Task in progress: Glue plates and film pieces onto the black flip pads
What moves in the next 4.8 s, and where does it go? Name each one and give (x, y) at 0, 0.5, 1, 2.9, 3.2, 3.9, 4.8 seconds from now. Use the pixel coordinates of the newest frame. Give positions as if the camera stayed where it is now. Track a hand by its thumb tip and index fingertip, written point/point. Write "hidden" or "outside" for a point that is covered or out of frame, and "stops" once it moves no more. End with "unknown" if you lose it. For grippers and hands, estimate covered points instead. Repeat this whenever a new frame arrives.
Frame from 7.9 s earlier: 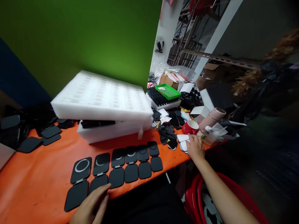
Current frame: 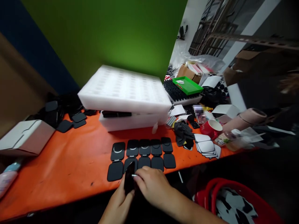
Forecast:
black flip pad: (129, 179) (131, 181) (132, 182) (130, 184) (130, 184) (132, 187) (127, 188)
thin metal tool: (135, 176) (135, 180) (137, 177) (133, 190) (134, 191) hidden hidden
left hand: (132, 186)/(130, 168) (132, 191)/(129, 169) (132, 190)/(131, 171) (130, 194)/(130, 175) (132, 193)/(131, 175) (128, 197)/(132, 176) (123, 196)/(128, 175)
right hand: (137, 177)/(138, 180) (131, 187)/(134, 183) (138, 177)/(139, 181) (128, 196)/(131, 190) (127, 196)/(129, 196) (133, 185)/(131, 191) (129, 185)/(127, 193)

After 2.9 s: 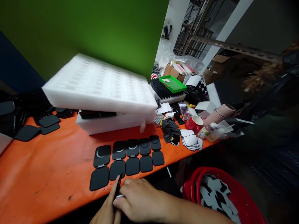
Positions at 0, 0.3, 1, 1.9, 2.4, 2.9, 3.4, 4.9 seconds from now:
black flip pad: (117, 190) (117, 190) (120, 193) (114, 195) (113, 201) (110, 219) outside (73, 179)
thin metal tool: (120, 197) (121, 197) hidden hidden hidden (117, 209) (134, 220) (126, 208)
left hand: (117, 201)/(117, 180) (120, 199)/(118, 180) (115, 205)/(119, 181) (109, 205)/(114, 181) (115, 204)/(119, 186) outside/(116, 200) outside/(123, 204) (77, 159)/(72, 149)
right hand: (115, 204)/(118, 196) (113, 204)/(116, 203) (120, 191)/(118, 197) (115, 192)/(112, 201) (114, 196)/(116, 209) (115, 200)/(121, 216) (119, 202)/(122, 215) (123, 184)/(117, 203)

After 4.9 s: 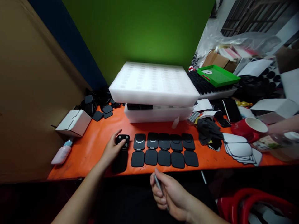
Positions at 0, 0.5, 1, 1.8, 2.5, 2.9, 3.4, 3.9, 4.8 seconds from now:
black flip pad: (139, 150) (138, 152) (134, 182) (150, 184) (149, 175) (148, 172) (148, 171) (151, 172) (146, 168)
thin metal tool: (161, 190) (165, 187) (152, 179) (162, 168) (153, 170) (152, 169) (149, 172) (154, 170) (148, 172)
left hand: (124, 139)/(120, 130) (139, 175)/(143, 156) (135, 184)/(138, 176) (152, 181)/(156, 176) (149, 187)/(149, 163) (150, 183)/(151, 166) (150, 180)/(148, 161) (151, 181)/(148, 161) (151, 178)/(148, 163)
right hand: (158, 169)/(153, 182) (160, 167)/(156, 180) (156, 174)/(151, 179) (163, 169)/(159, 173) (154, 172)/(154, 177) (147, 175)/(153, 174) (152, 172)/(151, 175) (148, 180)/(154, 175) (145, 175)/(149, 175)

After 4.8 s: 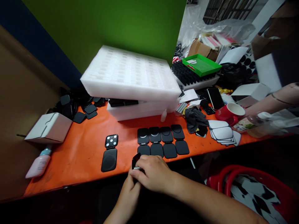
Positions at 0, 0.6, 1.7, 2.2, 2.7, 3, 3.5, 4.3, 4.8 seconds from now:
black flip pad: (135, 165) (137, 168) (138, 170) (140, 176) (137, 171) (139, 172) (140, 171) (139, 171) (138, 175)
thin metal tool: (137, 169) (140, 167) (142, 166) (141, 165) (138, 175) (143, 177) (144, 175) (142, 176) (140, 171)
left hand: (141, 173)/(139, 159) (139, 177)/(135, 159) (139, 182)/(137, 161) (143, 184)/(137, 162) (139, 181)/(136, 160) (140, 179)/(138, 161) (139, 178)/(139, 160) (140, 178)/(138, 160) (140, 181)/(138, 163)
right hand: (133, 172)/(138, 171) (135, 175)/(141, 170) (139, 169)/(142, 170) (141, 163)/(139, 172) (138, 180)/(139, 179) (138, 182)/(141, 183) (137, 181)/(139, 180) (136, 182)/(139, 181) (141, 172)/(139, 176)

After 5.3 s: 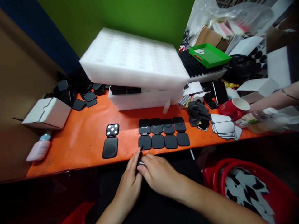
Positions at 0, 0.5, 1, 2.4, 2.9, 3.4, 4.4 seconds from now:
black flip pad: (139, 161) (139, 163) (141, 161) (142, 171) (135, 162) (134, 164) (137, 175)
thin metal tool: (142, 163) (143, 158) hidden (154, 170) (147, 166) (148, 169) (153, 179)
left hand: (140, 168)/(139, 151) (142, 166)/(143, 156) (141, 168)/(140, 152) (139, 176)/(145, 160) (140, 164)/(141, 157) (138, 165)/(138, 160) (141, 176)/(144, 168)
right hand: (141, 166)/(141, 166) (144, 154)/(142, 163) (145, 160)/(143, 162) (145, 159)/(147, 168) (146, 157)/(142, 165) (143, 161)/(141, 170) (145, 158)/(146, 170)

